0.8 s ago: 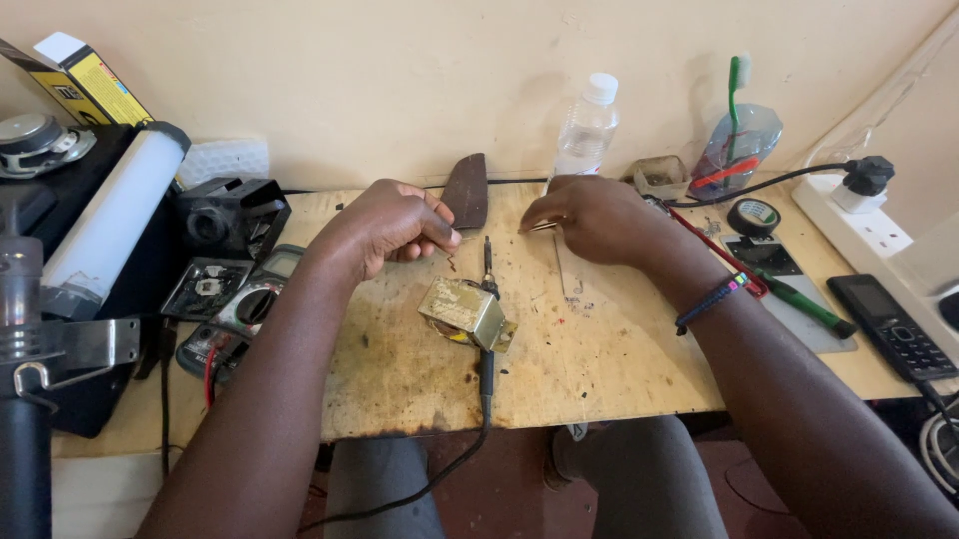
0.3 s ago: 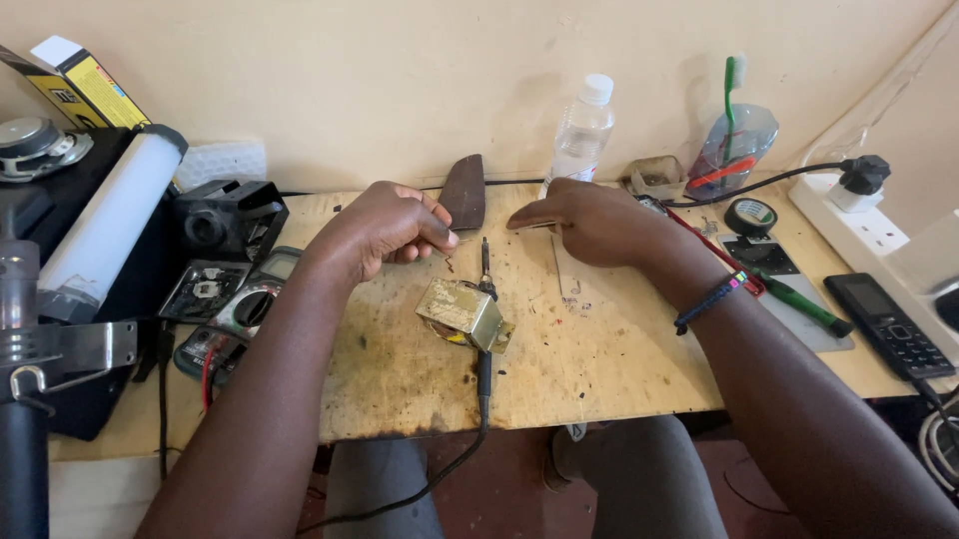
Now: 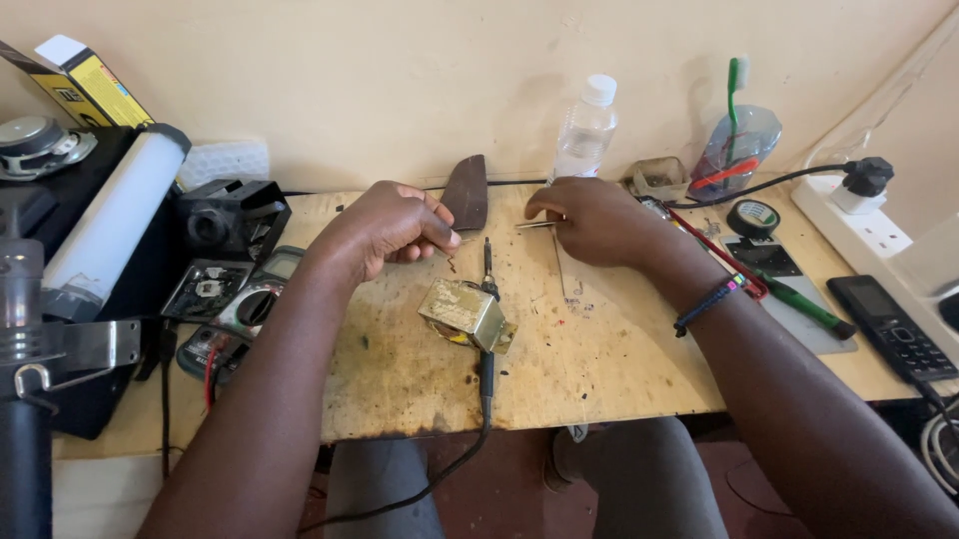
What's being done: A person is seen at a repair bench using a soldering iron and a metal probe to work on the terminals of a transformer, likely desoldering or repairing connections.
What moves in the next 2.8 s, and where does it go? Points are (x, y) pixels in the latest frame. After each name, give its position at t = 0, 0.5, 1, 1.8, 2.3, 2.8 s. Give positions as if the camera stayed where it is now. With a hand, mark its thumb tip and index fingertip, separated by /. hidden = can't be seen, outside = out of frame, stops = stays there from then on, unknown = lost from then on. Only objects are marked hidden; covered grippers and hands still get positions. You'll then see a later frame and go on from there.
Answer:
metal tweezers: (551, 223) (545, 216) (548, 219) (568, 242) stops
short thin red wire: (451, 258) (434, 223) hidden hidden hidden hidden
left hand: (457, 247)/(449, 227) (416, 225)/(419, 213) (406, 225)/(412, 227) (419, 181)/(414, 192) (410, 192)/(410, 186) (414, 190)/(416, 183)
right hand: (556, 219)/(525, 218) (550, 222)/(541, 211) (551, 224)/(543, 212) (531, 194)/(550, 201) (538, 171)/(575, 202) (548, 153)/(584, 193)

